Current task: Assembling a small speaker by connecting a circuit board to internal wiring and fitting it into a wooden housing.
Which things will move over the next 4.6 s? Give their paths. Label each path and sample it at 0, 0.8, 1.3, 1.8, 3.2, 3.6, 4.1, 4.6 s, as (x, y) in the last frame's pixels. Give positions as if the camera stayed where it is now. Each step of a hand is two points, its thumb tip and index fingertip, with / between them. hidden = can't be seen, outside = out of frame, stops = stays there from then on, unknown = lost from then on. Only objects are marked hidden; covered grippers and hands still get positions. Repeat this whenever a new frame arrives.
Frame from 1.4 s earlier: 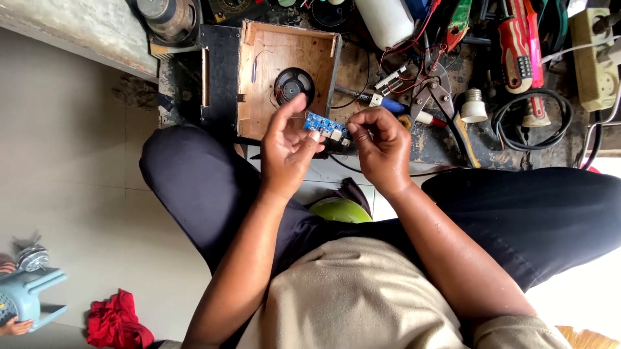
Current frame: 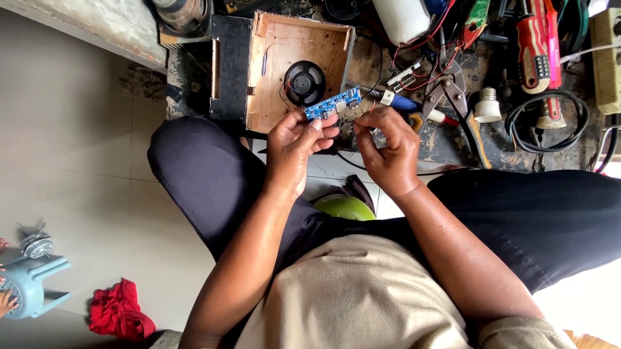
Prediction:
left hand: (320, 120)/(320, 115) (324, 121)/(321, 114) (321, 121)/(320, 112) (324, 122)/(321, 111) (331, 127)/(323, 112) stops
right hand: (360, 122)/(358, 123) (354, 126)/(355, 126) (351, 128)/(350, 129) (347, 130)/(347, 131) (347, 130)/(343, 131) stops

